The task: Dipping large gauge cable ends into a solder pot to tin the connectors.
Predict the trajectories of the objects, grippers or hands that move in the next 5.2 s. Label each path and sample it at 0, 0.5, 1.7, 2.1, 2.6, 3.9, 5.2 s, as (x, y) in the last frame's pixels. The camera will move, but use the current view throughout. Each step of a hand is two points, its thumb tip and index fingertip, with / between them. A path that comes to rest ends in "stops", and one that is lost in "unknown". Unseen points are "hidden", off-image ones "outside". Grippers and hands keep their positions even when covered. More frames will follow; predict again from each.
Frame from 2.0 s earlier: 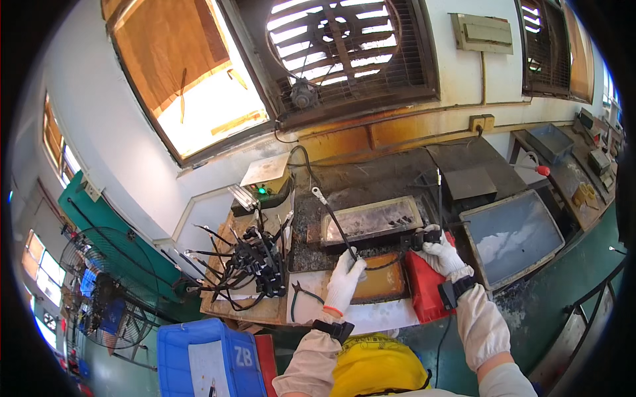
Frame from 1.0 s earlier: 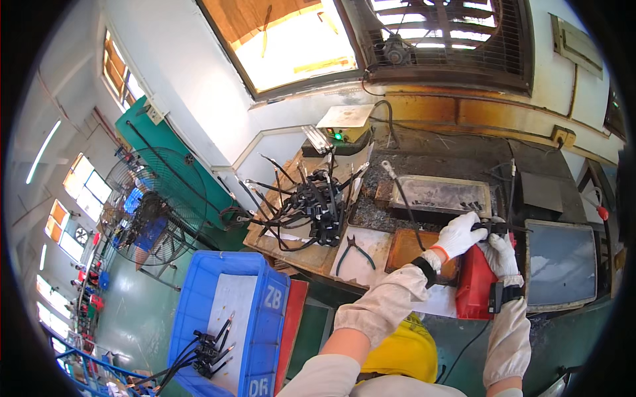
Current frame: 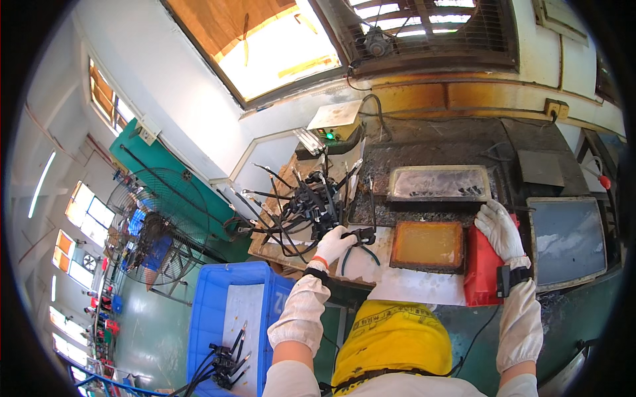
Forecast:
flat metal skimming strip: hidden hidden hidden hidden (527, 210) (417, 168) (466, 172)
left hand: (354, 237)/(347, 235) (354, 228)/(349, 224) (376, 285)/(364, 273) (373, 288)/(366, 267) (375, 291)/(369, 271) (383, 288)/(381, 277) (379, 290)/(377, 276)

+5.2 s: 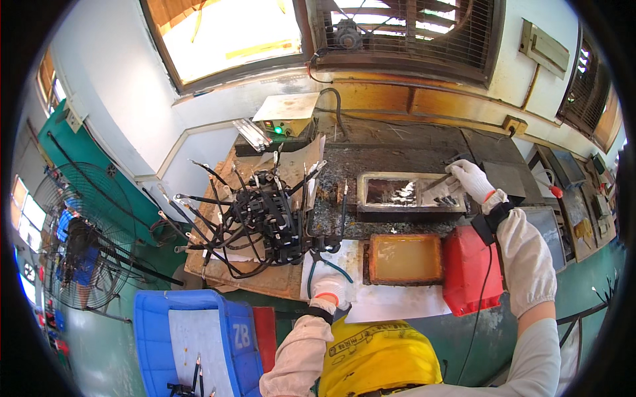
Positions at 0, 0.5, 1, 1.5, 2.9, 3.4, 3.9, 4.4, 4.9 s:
flat metal skimming strip: (438, 182) (458, 185) (417, 168) (383, 181) (434, 179) (455, 183) (454, 167) (448, 179) (455, 191)
right hand: (454, 167)/(449, 169) (476, 170)/(472, 172) (441, 155)/(434, 157) (404, 160)/(398, 164) (450, 166)/(445, 168) (473, 169)/(469, 170) (478, 156)/(472, 163) (465, 164)/(462, 168) (470, 180)/(467, 182)

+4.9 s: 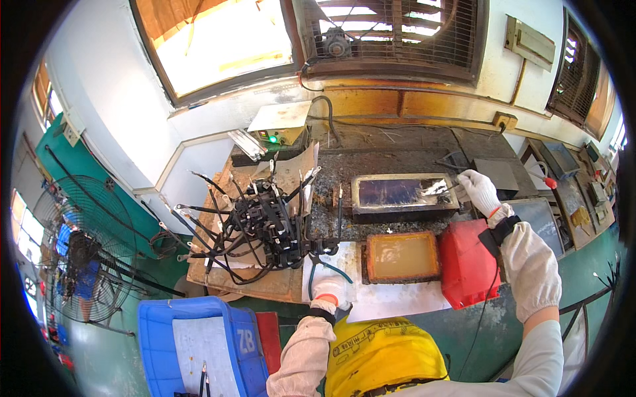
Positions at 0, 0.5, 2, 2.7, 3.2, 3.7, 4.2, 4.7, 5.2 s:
flat metal skimming strip: (447, 189) (439, 179) (449, 209) (454, 211) (456, 184) (451, 191) (474, 181) (472, 188) hidden
right hand: (461, 177)/(458, 180) (460, 171)/(456, 171) (468, 218)/(461, 210) (474, 220)/(467, 212) (476, 197)/(473, 188) (469, 206)/(466, 199) (496, 169)/(490, 170) (494, 166)/(488, 172) (494, 186)/(490, 189)

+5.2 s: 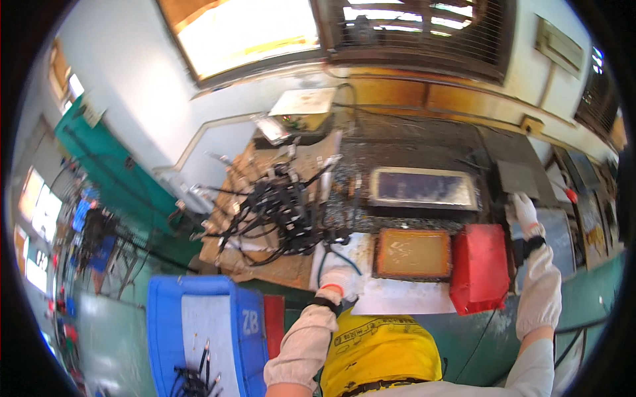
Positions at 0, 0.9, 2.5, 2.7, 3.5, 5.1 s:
black cable assembly with connector block and copper lugs: hidden (185, 382) (192, 371) (193, 373) (158, 364) (431, 333)
left hand: (353, 297)/(347, 284) (353, 302)/(344, 290) (168, 385)/(172, 379) (171, 381)/(179, 382) (143, 370)/(147, 363) (271, 360)/(298, 340)
right hand: (516, 193)/(512, 195) (489, 251)/(485, 243) (490, 251)/(488, 245) (491, 251)/(488, 245) (496, 245)/(491, 239) (415, 326)/(435, 302)

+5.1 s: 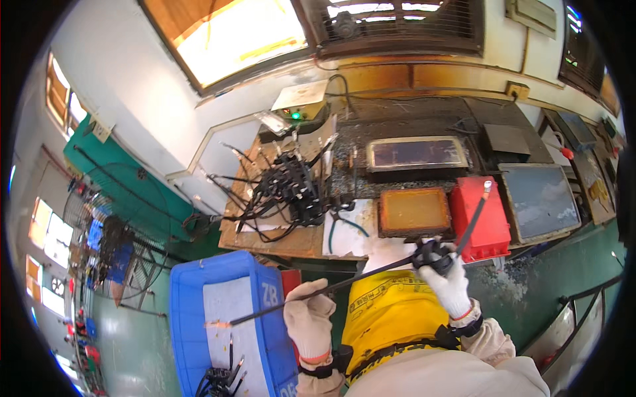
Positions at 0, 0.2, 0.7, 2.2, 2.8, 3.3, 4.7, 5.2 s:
black cable assembly with connector block and copper lugs: (430, 256) (455, 242) (428, 288) (453, 261) (449, 254) (448, 254) (458, 189) (455, 187)
left hand: (288, 302)/(312, 285) (322, 295)/(355, 302) (338, 277)/(353, 287) (382, 269)/(382, 256) (384, 260)/(383, 252) (383, 259)/(384, 253) (412, 191)/(400, 178) (410, 185)/(400, 175)
right hand: (421, 269)/(436, 245) (459, 251)/(468, 228) (435, 305)/(430, 264) (459, 262)/(460, 245) (455, 256)/(455, 243) (454, 256)/(455, 242) (468, 190)/(468, 179) (467, 187)/(466, 179)

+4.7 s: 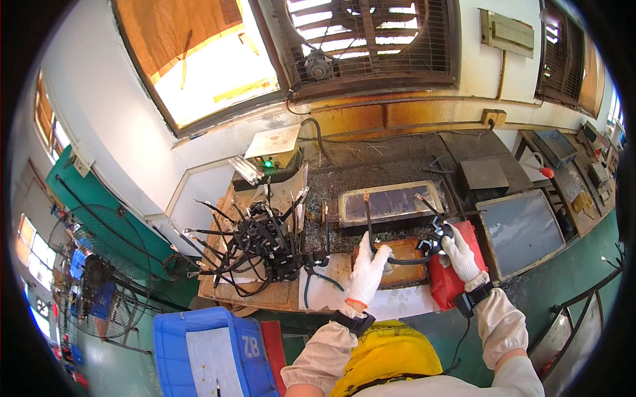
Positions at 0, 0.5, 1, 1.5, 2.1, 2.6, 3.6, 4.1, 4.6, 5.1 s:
left hand: (386, 248)/(373, 233) (384, 242)/(374, 230) (384, 241)/(372, 229) (383, 241)/(372, 230) (380, 242)/(372, 233) stops

